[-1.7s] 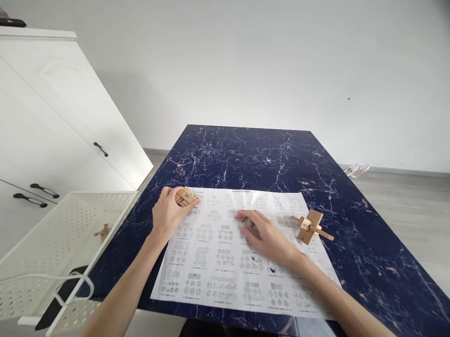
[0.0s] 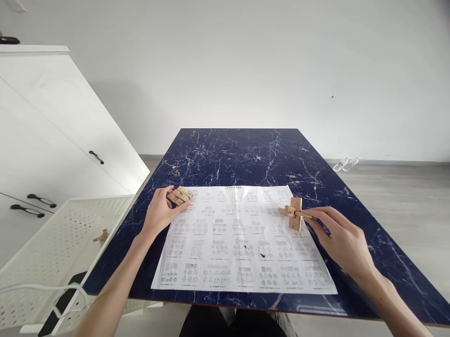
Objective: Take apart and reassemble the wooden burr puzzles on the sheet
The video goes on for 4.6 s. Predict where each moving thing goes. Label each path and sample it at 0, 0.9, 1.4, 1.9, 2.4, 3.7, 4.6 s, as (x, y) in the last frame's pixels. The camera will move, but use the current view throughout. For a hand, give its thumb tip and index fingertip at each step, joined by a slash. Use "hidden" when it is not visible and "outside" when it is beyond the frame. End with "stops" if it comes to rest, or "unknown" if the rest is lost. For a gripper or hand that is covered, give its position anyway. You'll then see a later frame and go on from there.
flat wooden plate with side notch, marked 1: (295, 213) (234, 205) (229, 211) (229, 213) (229, 214) (191, 191) (169, 216)
flat wooden plate with center slot: (291, 212) (233, 200) (228, 207) (228, 207) (229, 207) (226, 212) (227, 218)
flat wooden plate with side notch, marked 3: (300, 213) (230, 204) (225, 210) (225, 210) (225, 211) (224, 215) (223, 219)
left hand: (189, 202)/(174, 188) (232, 227)/(225, 187) (234, 228)/(232, 194) (232, 228)/(231, 195) (234, 229)/(232, 197) (201, 203)/(187, 181) (220, 246)/(206, 202)
right hand: (309, 219)/(303, 215) (244, 204)/(239, 202) (240, 210)/(236, 209) (240, 210)/(235, 211) (239, 211)/(235, 211) (237, 214)/(238, 220) (236, 216)/(240, 224)

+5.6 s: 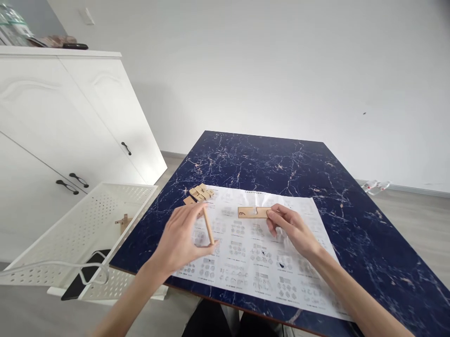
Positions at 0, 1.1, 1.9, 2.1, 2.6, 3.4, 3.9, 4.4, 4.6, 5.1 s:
flat wooden plate with center slot: (208, 226) (183, 219) (190, 216) (190, 216) (190, 216) (192, 215) (202, 214) stops
flat wooden plate with side notch, marked 3: (254, 213) (212, 233) (186, 227) (186, 227) (184, 226) (187, 225) (199, 224) stops
notched wooden bar marked 1: (197, 196) (197, 196) (197, 196) (197, 196) (197, 196) (197, 196) (197, 196) (202, 195) (204, 193) (211, 194)
notched wooden bar marked 2: (202, 193) (202, 193) (202, 193) (202, 193) (202, 193) (202, 193) (202, 193) (206, 191) (207, 190) (216, 190)
notched wooden bar marked 3: (207, 190) (207, 190) (207, 190) (207, 190) (207, 190) (207, 190) (207, 190) (211, 191) (211, 191) (220, 190)
left hand: (214, 239)/(209, 206) (185, 237)/(185, 220) (176, 213)/(176, 211) (178, 214)/(176, 209) (190, 235)/(184, 205) (195, 236)/(183, 199) (199, 207)/(192, 186) (213, 199)/(203, 180) (214, 197)/(208, 182) (224, 197)/(220, 183)
right hand: (266, 212)/(269, 223) (214, 237)/(220, 250) (265, 267)/(260, 271) (293, 261)/(288, 265) (323, 266)/(319, 266) (319, 267)/(314, 268) stops

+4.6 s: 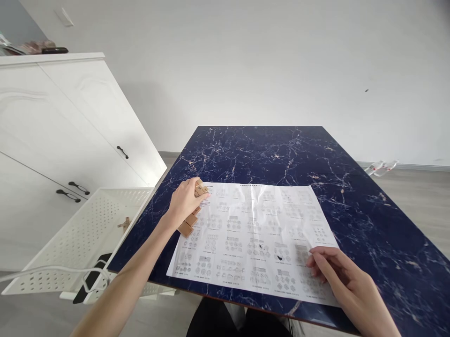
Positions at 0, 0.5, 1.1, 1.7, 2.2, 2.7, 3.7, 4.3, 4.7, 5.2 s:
notched wooden bar marked 1: (198, 191) (205, 191) (253, 226) (252, 223) (251, 224) (247, 226) (246, 246) (242, 241) (243, 239) (247, 254)
notched wooden bar marked 2: (201, 188) (209, 187) (260, 225) stops
notched wooden bar marked 3: (205, 188) (214, 187) (267, 225) (268, 224) (268, 224) (267, 224) (291, 236) (281, 246) (249, 256) (242, 247)
left hand: (208, 194)/(200, 180) (217, 194)/(213, 180) (273, 243)/(268, 213) (263, 242)/(257, 210) (262, 241)/(256, 210) (256, 239)/(252, 213) (255, 265)/(249, 232) (248, 256)/(241, 224) (252, 262)/(245, 230) (252, 270)/(248, 234)
right hand: (314, 256)/(310, 258) (314, 255)/(309, 257) (315, 252)/(309, 256) (317, 250)/(309, 255) (310, 249)/(304, 253) (273, 239)/(268, 228) (292, 239)/(288, 242) (296, 248)/(282, 246) (263, 260)/(249, 251) (257, 252)/(252, 243)

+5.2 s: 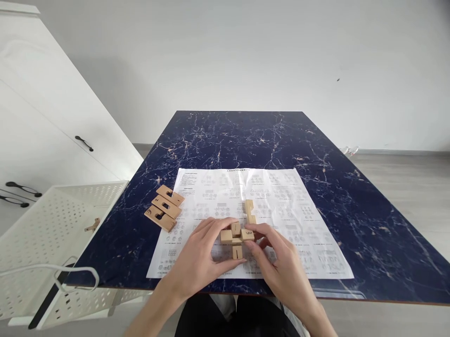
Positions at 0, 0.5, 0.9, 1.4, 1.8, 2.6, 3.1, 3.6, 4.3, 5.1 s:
notched wooden bar marked 1: (237, 243) (239, 250) (239, 251) (229, 241) (230, 242) (227, 236) (224, 230) (225, 234) (228, 239) (234, 246)
notched wooden bar marked 2: (250, 213) (250, 213) (250, 213) (250, 213) (250, 213) (250, 213) (251, 214) (256, 222) (242, 233) (243, 244)
notched wooden bar marked 3: (232, 237) (234, 241) (234, 240) (226, 232) (229, 234) (225, 226) (221, 221) (222, 223) (222, 227) (229, 235)
left hand: (243, 260)/(238, 222) (244, 268)/(243, 232) (245, 268)/(241, 229) (243, 257)/(231, 229) (244, 259)/(232, 229) (242, 249)/(227, 220) (237, 242)/(219, 213) (240, 248)/(221, 212) (240, 250)/(225, 218) (244, 264)/(239, 222)
right hand: (248, 240)/(242, 230) (249, 239)/(242, 235) (248, 236)/(242, 236) (241, 231)/(236, 225) (239, 231)/(233, 231) (246, 231)/(244, 221) (251, 222)/(254, 219) (252, 238)/(249, 226) (249, 236)/(235, 233) (246, 244)/(239, 226)

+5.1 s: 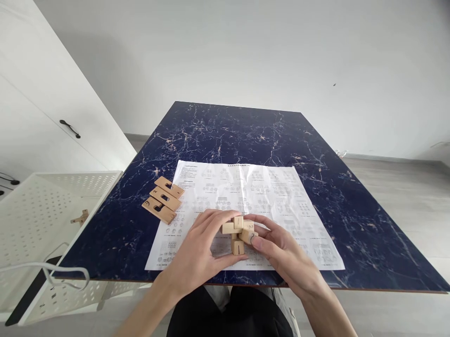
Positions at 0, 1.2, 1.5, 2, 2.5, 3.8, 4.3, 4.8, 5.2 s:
flat wooden plate with side notch, marked 1: (169, 187) (169, 187) (169, 187) (169, 187) (169, 187) (174, 180) (192, 194) (196, 193) (214, 187)
flat wooden plate with center slot: (165, 198) (165, 198) (165, 198) (165, 198) (163, 197) (166, 189) (178, 200) (183, 199) (201, 190)
flat wooden plate with side notch, marked 3: (159, 210) (159, 210) (159, 210) (159, 210) (161, 210) (163, 197) (171, 208) (172, 203) (192, 194)
notched wooden bar marked 1: (238, 238) (241, 232) (241, 236) (285, 203) (307, 171) (311, 171) stops
notched wooden bar marked 2: (247, 236) (242, 247) (242, 253) (284, 210) (303, 176) (308, 176) stops
notched wooden bar marked 3: (232, 227) (231, 238) (230, 244) (276, 208) (300, 175) (315, 179) stops
left hand: (246, 255)/(242, 215) (250, 272)/(243, 223) (249, 272)/(245, 223) (217, 228)/(214, 198) (179, 208)/(153, 178) (181, 188)/(163, 171) (191, 209)/(179, 179) (186, 212)/(171, 183) (210, 203)/(201, 175)
right hand: (250, 236)/(241, 219) (248, 237)/(254, 255) (249, 233)/(266, 260) (294, 208)/(294, 236) (310, 173)/(316, 191) (254, 182)/(266, 193) stops

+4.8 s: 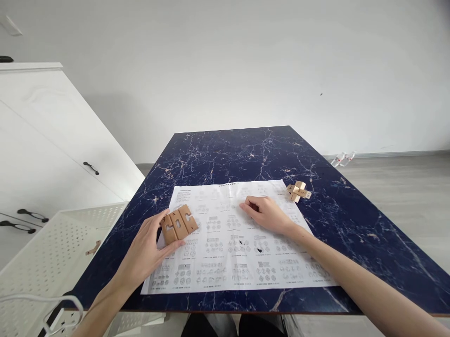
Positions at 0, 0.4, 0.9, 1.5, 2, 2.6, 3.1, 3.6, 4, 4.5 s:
flat wooden plate with side notch, marked 1: (188, 219) (204, 211) (229, 206) (233, 205) (237, 203) (238, 198) (238, 199) (237, 195) stops
flat wooden plate with center slot: (179, 225) (194, 215) (220, 210) (224, 209) (223, 209) (224, 209) (224, 209) (225, 211) (236, 221) (235, 203)
flat wooden plate with side notch, marked 3: (169, 230) (185, 220) (213, 216) (215, 213) (212, 208) (206, 201) (205, 199) (212, 191) stops
left hand: (182, 238)/(169, 211) (203, 226)/(195, 200) (233, 224)/(223, 195) (234, 225)/(226, 196) (221, 226)/(215, 193) (211, 205)/(205, 200) (208, 202)/(203, 208) (208, 194)/(204, 209) (208, 194)/(205, 210) (211, 196)/(209, 211)
right hand: (241, 204)/(255, 213) (241, 204)/(254, 213) (240, 205)/(250, 213) (237, 217)/(234, 206) (239, 217)/(240, 208) (239, 209)/(244, 203) (239, 212)/(236, 203) (231, 230)/(224, 216) (231, 239)/(237, 227) (242, 207)/(239, 204)

